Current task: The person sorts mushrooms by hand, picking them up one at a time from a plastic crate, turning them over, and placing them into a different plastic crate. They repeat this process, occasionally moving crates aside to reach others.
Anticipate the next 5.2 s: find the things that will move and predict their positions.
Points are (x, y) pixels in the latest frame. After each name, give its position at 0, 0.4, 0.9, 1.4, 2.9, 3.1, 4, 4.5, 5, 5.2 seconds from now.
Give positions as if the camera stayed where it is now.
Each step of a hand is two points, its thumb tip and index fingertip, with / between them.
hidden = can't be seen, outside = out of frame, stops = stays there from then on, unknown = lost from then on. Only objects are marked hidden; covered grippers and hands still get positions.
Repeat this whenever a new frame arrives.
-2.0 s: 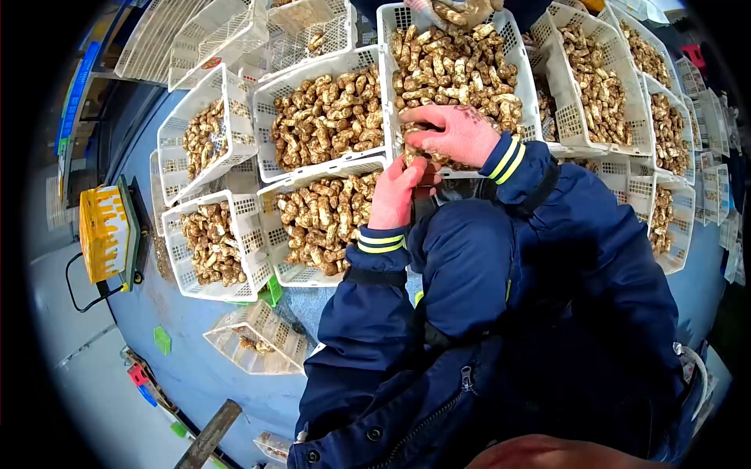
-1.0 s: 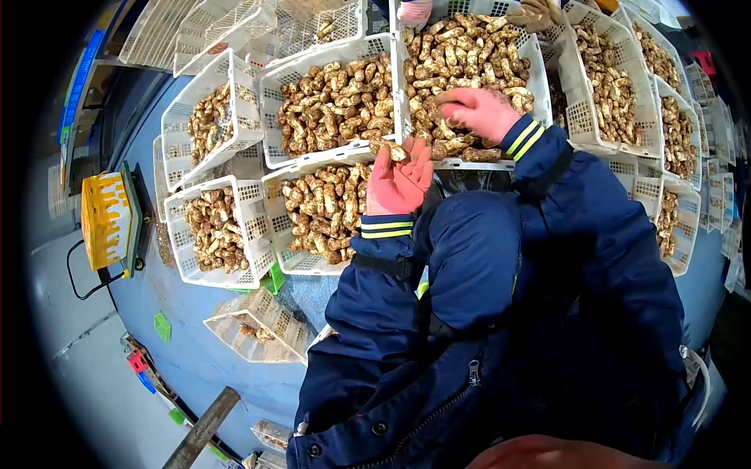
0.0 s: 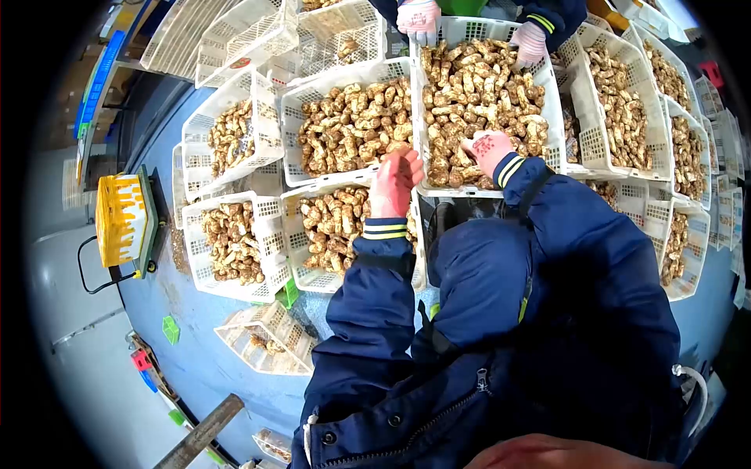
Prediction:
long white-stemmed mushroom: (468, 145) (454, 115) (414, 159) (392, 165) hidden hidden hidden hidden hidden hidden
left hand: (392, 150)/(406, 145) (434, 156)/(444, 153) (395, 151)/(412, 142) (378, 155)/(390, 148) (419, 160)/(424, 150) (406, 162)/(416, 156) (461, 171)/(467, 168) (449, 170)/(462, 171) (419, 166)/(436, 164) (417, 169)/(432, 166)
right hand: (481, 146)/(472, 142) (486, 107)/(481, 97) (460, 136)/(450, 129) (478, 131)/(477, 119) (507, 128)/(489, 128) (605, 97)/(583, 90) (481, 154)/(455, 125) (478, 154)/(465, 132) (520, 107)/(520, 101) (479, 131)/(485, 110)

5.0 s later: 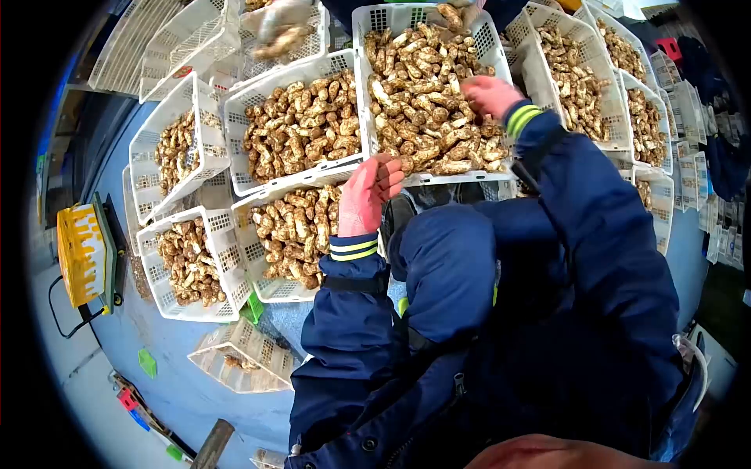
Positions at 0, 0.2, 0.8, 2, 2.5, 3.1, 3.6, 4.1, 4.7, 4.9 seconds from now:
brown-capped mushroom: hidden hidden (385, 173) (394, 165) (526, 79) hidden hidden hidden hidden hidden
thick brown-capped mushroom: hidden hidden hidden hidden hidden hidden (381, 165) (261, 184) hidden hidden
long curved mushroom: hidden hidden hidden hidden hidden hidden hidden hidden (381, 140) (380, 165)
left hand: (368, 158)/(386, 154) (366, 162)/(382, 157) (361, 155)/(375, 150) (375, 156)/(379, 148) (338, 171)/(351, 161) (360, 169)/(369, 162) (365, 155)/(378, 144) (249, 191)/(259, 175) (363, 150)/(383, 142) (348, 158)/(366, 145)
right hand: (471, 88)/(470, 83) (428, 117)/(434, 95) (449, 93)/(440, 81) (411, 157)/(405, 140) (549, 90)/(529, 88) (451, 99)/(454, 94) (429, 141)/(419, 124) (466, 135)/(463, 123) (407, 158)/(398, 132) (408, 158)/(397, 139)

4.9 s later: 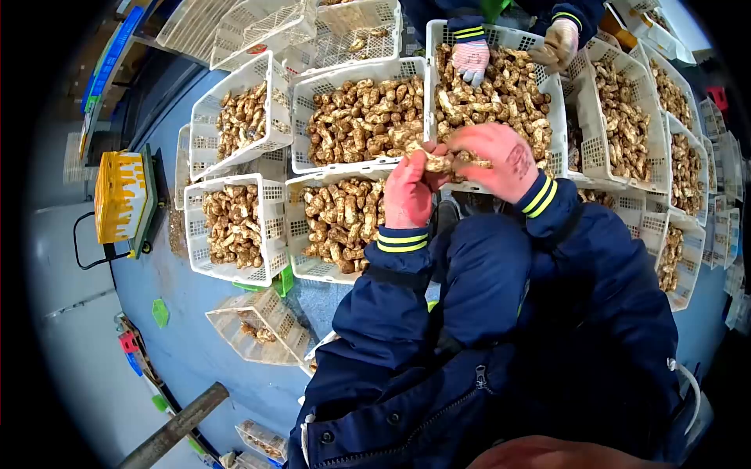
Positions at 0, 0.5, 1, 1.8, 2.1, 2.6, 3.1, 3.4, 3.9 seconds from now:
thick pale-stemmed mushroom: hidden hidden (486, 136) (318, 132) hidden hidden hidden hidden hidden
slender tan mushroom: hidden hidden hidden hidden hidden (441, 147) (408, 173) (225, 101) hidden
left hand: (415, 150)/(431, 143) (253, 133)/(272, 119) (441, 150)/(459, 150) (307, 147)/(323, 135) (348, 156)/(366, 147) (434, 143)/(453, 143) (393, 159)/(405, 155) (279, 145)/(292, 130) (434, 160)/(449, 161)
right hand: (467, 159)/(460, 141) (510, 163)/(503, 147) (514, 121)/(488, 105) (500, 136)/(499, 129) (468, 134)/(473, 127) (471, 161)/(464, 146) (499, 149)/(501, 136) (487, 163)/(481, 149) (470, 145)/(461, 139)

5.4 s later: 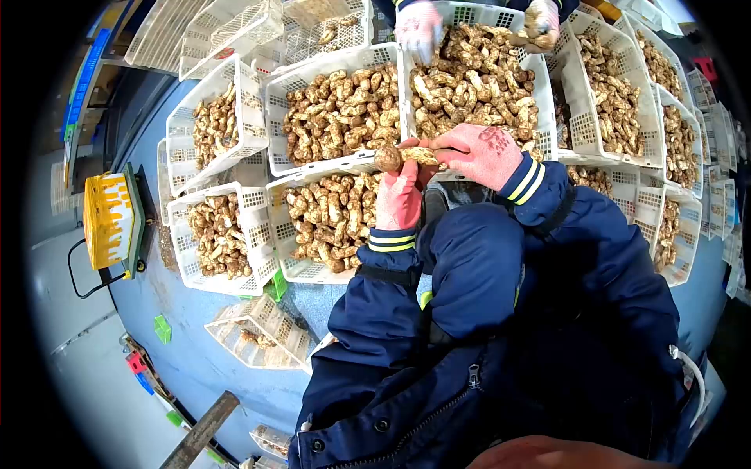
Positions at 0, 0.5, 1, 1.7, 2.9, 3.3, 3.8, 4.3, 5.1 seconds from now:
long mushroom with round brown cap: (407, 157) (393, 167) (411, 167) hidden hidden hidden hidden hidden hidden
small white-stemmed mushroom: hidden hidden hidden hidden (384, 143) (401, 136) hidden hidden hidden
left hand: (408, 156)/(412, 138) (391, 170)/(397, 144) (416, 167)/(412, 140) (232, 150)/(249, 134) (379, 145)/(398, 132) (399, 143)/(414, 124) (385, 159)/(402, 143) (383, 168)/(400, 152) (310, 333)/(307, 315)
right hand: (452, 160)/(441, 145) (459, 133)/(447, 120) (444, 172)/(433, 151) (498, 113)/(497, 93) (445, 125)/(431, 132) (430, 150)/(425, 140) (602, 107)/(588, 101) (501, 142)/(499, 138) (313, 310)/(297, 295)

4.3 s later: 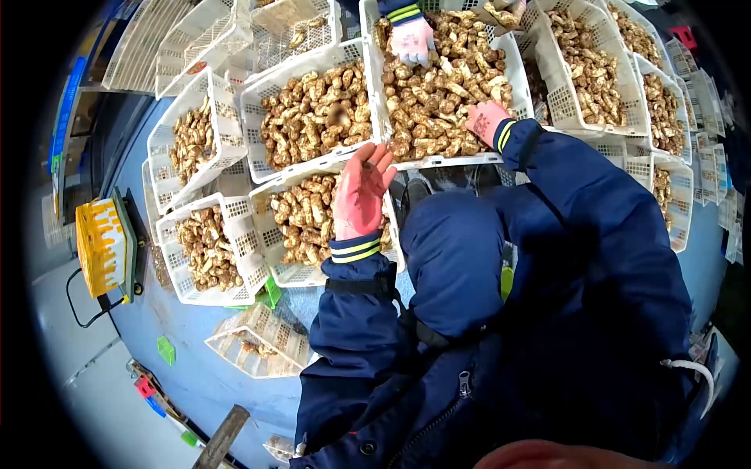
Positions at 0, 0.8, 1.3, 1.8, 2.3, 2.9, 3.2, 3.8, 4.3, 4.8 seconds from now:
large tan mushroom: hidden (281, 313) (286, 385) (294, 357) (319, 304) hidden hidden hidden hidden hidden
mottled tan mushroom: hidden hidden hidden hidden hidden hidden hidden (442, 101) (375, 170) hidden
left hand: (353, 160)/(370, 143) (297, 334)/(292, 316) (279, 387)/(286, 376) (299, 363)/(289, 341) (330, 307)/(333, 304) (294, 213)/(306, 199) (376, 174)/(385, 166) (415, 144)/(437, 149) (367, 167)/(385, 163) (197, 155)/(214, 136)
right hand: (477, 124)/(475, 121) (296, 311)/(279, 296) (304, 370)/(292, 366) (341, 293)/(329, 278) (449, 125)/(437, 117) (507, 86)/(504, 82) (493, 117)/(483, 107) (458, 104)/(449, 87) (504, 65)/(499, 57) (485, 90)/(482, 76)

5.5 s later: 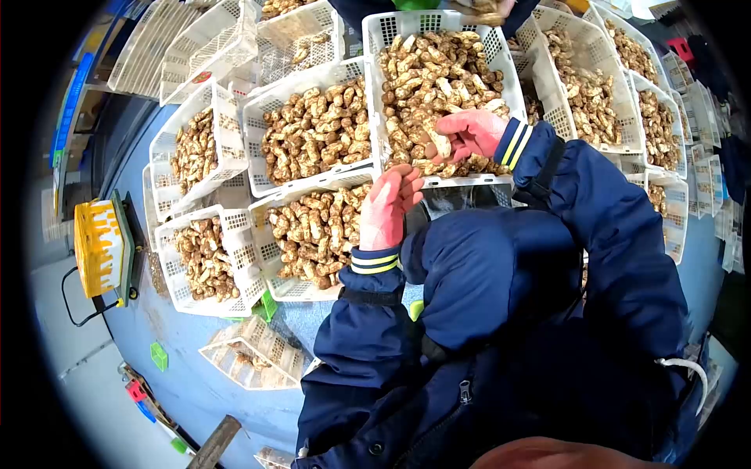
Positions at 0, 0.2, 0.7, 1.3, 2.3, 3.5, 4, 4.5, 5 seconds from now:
pale-stemmed mushroom: (438, 136) (423, 149) hidden hidden hidden hidden hidden hidden hidden
long cream-colored mushroom: hidden hidden hidden (439, 111) (308, 169) hidden hidden hidden hidden
speckled tan mushroom: hidden hidden hidden hidden hidden (361, 182) (383, 162) (377, 177) (393, 147)
left hand: (390, 172)/(405, 164) (388, 176)/(403, 168) (368, 187)/(383, 179) (393, 178)/(407, 170) (316, 177)/(324, 169) (351, 179)/(370, 168) (340, 169)/(374, 155) (343, 172)/(359, 160) (353, 165)/(377, 150)
right hand: (441, 121)/(431, 134) (436, 143)/(423, 140) (542, 100)/(536, 94) (464, 94)/(446, 87) (481, 114)/(482, 105) (420, 152)/(408, 159) (410, 168)/(407, 183) (418, 164)/(420, 163) (414, 157)/(409, 176)

